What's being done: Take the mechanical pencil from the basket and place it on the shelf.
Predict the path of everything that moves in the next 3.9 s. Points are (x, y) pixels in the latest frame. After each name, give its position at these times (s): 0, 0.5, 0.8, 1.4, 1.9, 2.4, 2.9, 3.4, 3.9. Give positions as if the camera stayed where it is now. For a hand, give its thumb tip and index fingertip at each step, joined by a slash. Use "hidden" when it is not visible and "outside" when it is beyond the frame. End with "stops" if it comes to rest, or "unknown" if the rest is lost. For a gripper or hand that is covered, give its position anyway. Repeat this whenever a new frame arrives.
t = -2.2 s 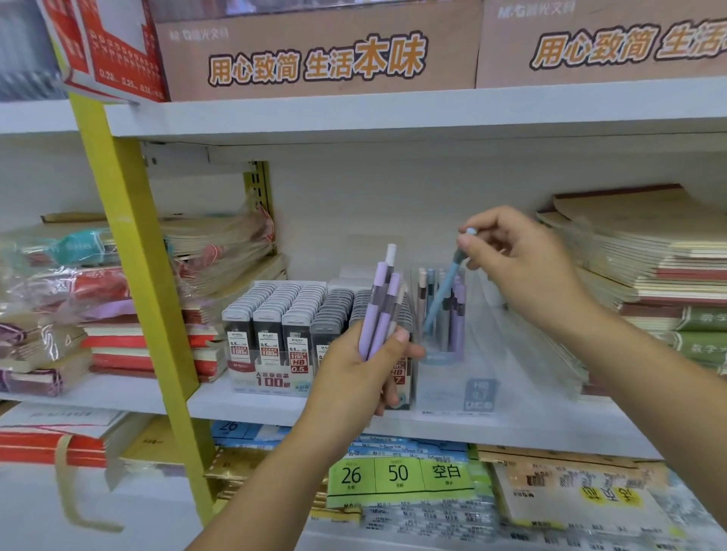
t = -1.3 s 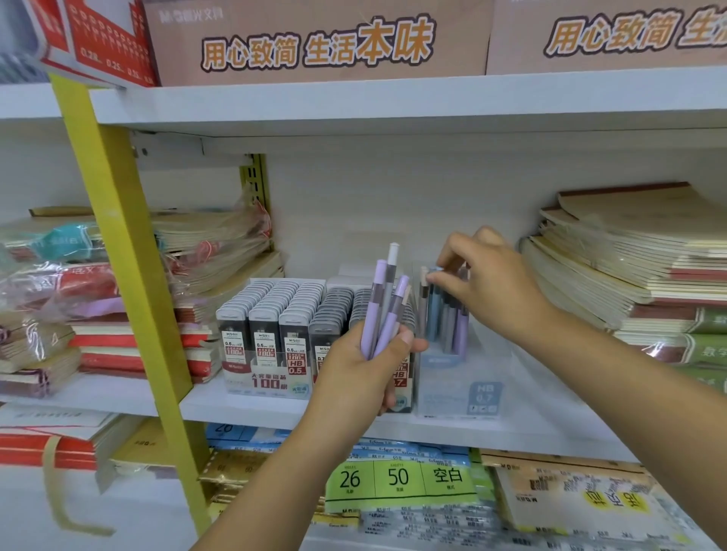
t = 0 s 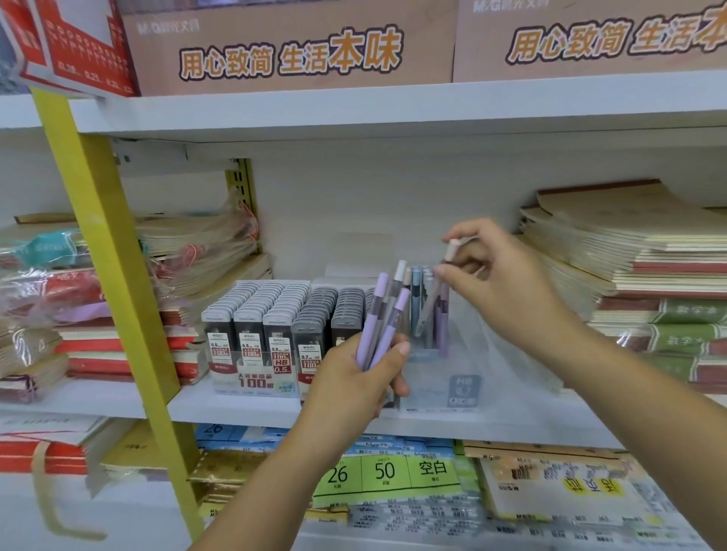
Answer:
pale pink mechanical pencil: (434, 291) (413, 300) (407, 306) stops
light gray mechanical pencil: (391, 302) (386, 307) (386, 304) (407, 313) (440, 310) (433, 314) stops
purple mechanical pencil: (389, 329) (384, 334) (380, 332) (391, 329) (381, 328) (389, 336) (433, 314) (456, 319) (447, 326)
purple mechanical pencil: (371, 322) (365, 327) (363, 326) (373, 325) (371, 324) (367, 327) (382, 323) (385, 330) (379, 328)
left hand: (398, 343)/(405, 345) (393, 343)/(402, 345) (392, 341)/(401, 342) (409, 347)/(425, 344) (391, 344)/(411, 340) (408, 347)/(408, 354) (405, 336)/(422, 351) (398, 339)/(419, 346) (397, 346)/(420, 338)
right hand: (434, 269)/(444, 245) (400, 286)/(413, 262) (404, 279)/(412, 268) (419, 270)/(410, 262) (441, 280)/(439, 273) (424, 294)/(436, 287) (455, 268)/(452, 257) (455, 292)/(449, 278) (443, 302)/(448, 292)

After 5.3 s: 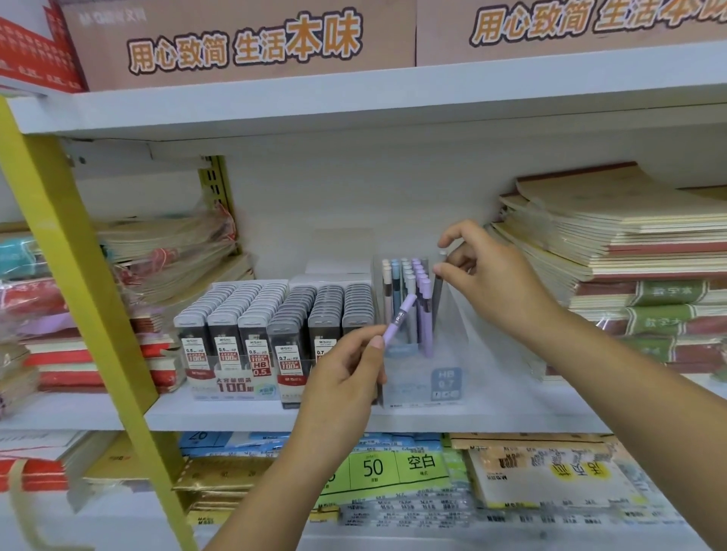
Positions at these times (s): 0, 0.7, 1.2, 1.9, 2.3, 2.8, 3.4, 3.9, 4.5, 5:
purple mechanical pencil: (394, 326) (404, 321) (439, 303) (432, 330) hidden hidden hidden hidden hidden hidden
left hand: (378, 337)/(399, 328) (389, 332)/(412, 318) (394, 375)/(394, 340) (398, 387)/(397, 340) outside outside outside outside outside outside
right hand: (434, 268)/(441, 250) (421, 284)/(417, 262) (440, 267)/(454, 250) (430, 307)/(429, 288) (465, 547)/(462, 541) outside outside outside outside outside

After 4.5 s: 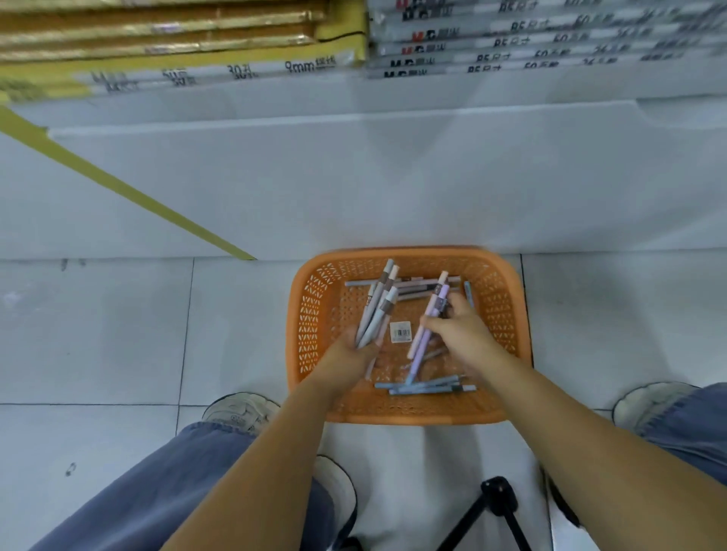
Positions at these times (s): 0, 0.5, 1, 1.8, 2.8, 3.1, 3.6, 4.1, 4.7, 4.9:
bunch of pastel mechanical pencils: (376, 311) (435, 279) (522, 209) hidden hidden hidden hidden hidden hidden hidden
purple mechanical pencil: (427, 333) (477, 295) (616, 234) hidden hidden hidden hidden hidden hidden hidden
left hand: (381, 337)/(380, 331) (450, 313)/(451, 277) (617, 280)/(625, 178) unknown
right hand: (420, 317)/(424, 298) (457, 284)/(470, 237) (562, 127)/(533, 45) unknown

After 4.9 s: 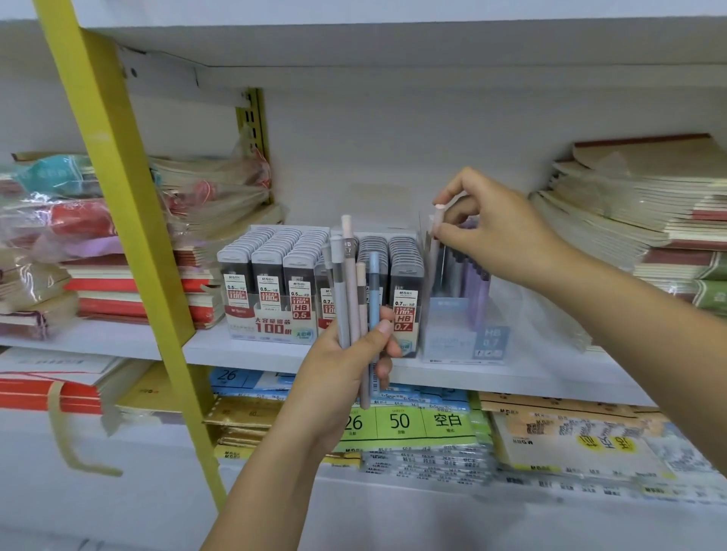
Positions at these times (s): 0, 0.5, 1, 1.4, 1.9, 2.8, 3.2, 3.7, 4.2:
bunch of pastel mechanical pencils: (352, 307) (351, 309) (368, 310) (354, 298) (353, 298) (376, 304) (372, 294) stops
blue mechanical pencil: (374, 315) (373, 314) (397, 328) (451, 230) (442, 251) hidden hidden hidden hidden
pale pink mechanical pencil: hidden hidden hidden hidden hidden (418, 294) (456, 241) (444, 255) (436, 269)
pale pink mechanical pencil: (362, 329) (361, 330) (381, 334) (366, 319) (366, 318) (392, 332) (385, 316) stops
pale pink mechanical pencil: (351, 282) (351, 280) (369, 281) (355, 273) (356, 275) (378, 273) (375, 272) (373, 277) (378, 277)
left hand: (388, 323)/(395, 315) (385, 328)/(393, 315) (413, 331)/(422, 324) (386, 313)/(389, 320) (386, 313)/(386, 323) (413, 322)/(425, 313) (404, 315)/(406, 314) (394, 312)/(394, 326) (401, 317)/(402, 321)
right hand: (433, 225)/(438, 207) (430, 220)/(431, 213) (391, 278)/(386, 258) (451, 191)/(457, 168) (433, 221)/(453, 208) (424, 254)/(418, 230) (461, 202)/(461, 182) (443, 228)/(440, 211) (436, 237)/(438, 226)

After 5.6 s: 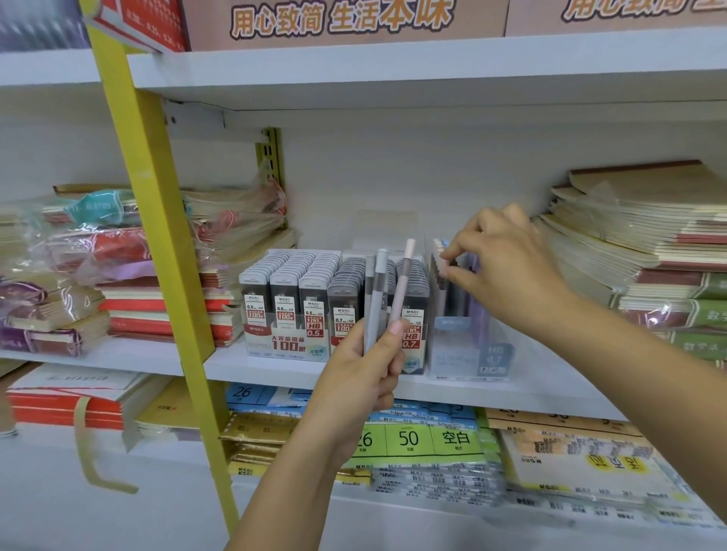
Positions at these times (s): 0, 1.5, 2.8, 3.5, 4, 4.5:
bunch of pastel mechanical pencils: (379, 307) (375, 304) (379, 295) (392, 298) (403, 301) (411, 296)
pale pink mechanical pencil: (399, 295) (445, 288) hidden hidden hidden hidden
light gray mechanical pencil: hidden (393, 312) (470, 281) (465, 287) hidden hidden
light gray mechanical pencil: hidden hidden hidden (399, 295) (474, 259) (565, 193)
left hand: (404, 324)/(411, 328) (399, 314)/(413, 322) (405, 313)/(414, 324) (410, 321)/(431, 322) (417, 314)/(441, 319) (417, 313)/(445, 304)
right hand: (440, 266)/(446, 256) (437, 272)/(446, 256) (463, 255)/(465, 245) (469, 255)/(465, 251) (501, 214)/(501, 191) (601, 152)/(611, 125)

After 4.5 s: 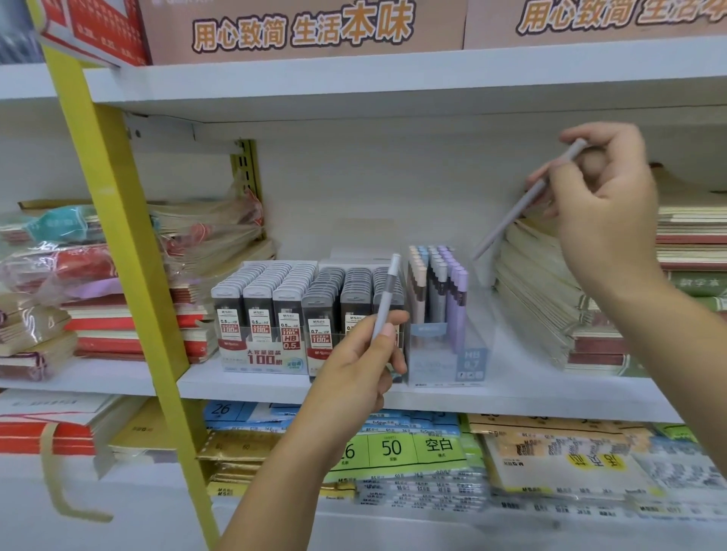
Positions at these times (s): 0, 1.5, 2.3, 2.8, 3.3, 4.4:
bunch of pastel mechanical pencils: (384, 304) (401, 309) (453, 285) (446, 301) hidden hidden
light gray mechanical pencil: (528, 199) (455, 274) hidden hidden hidden hidden
left hand: (391, 322)/(417, 312) (405, 327)/(429, 311) (412, 348)/(411, 311) (412, 359)/(412, 317) (389, 431)/(394, 397) outside
right hand: (559, 159)/(566, 133) (464, 259)/(458, 248) (453, 258)/(444, 237) (440, 278)/(441, 259) (500, 340)/(496, 314) outside

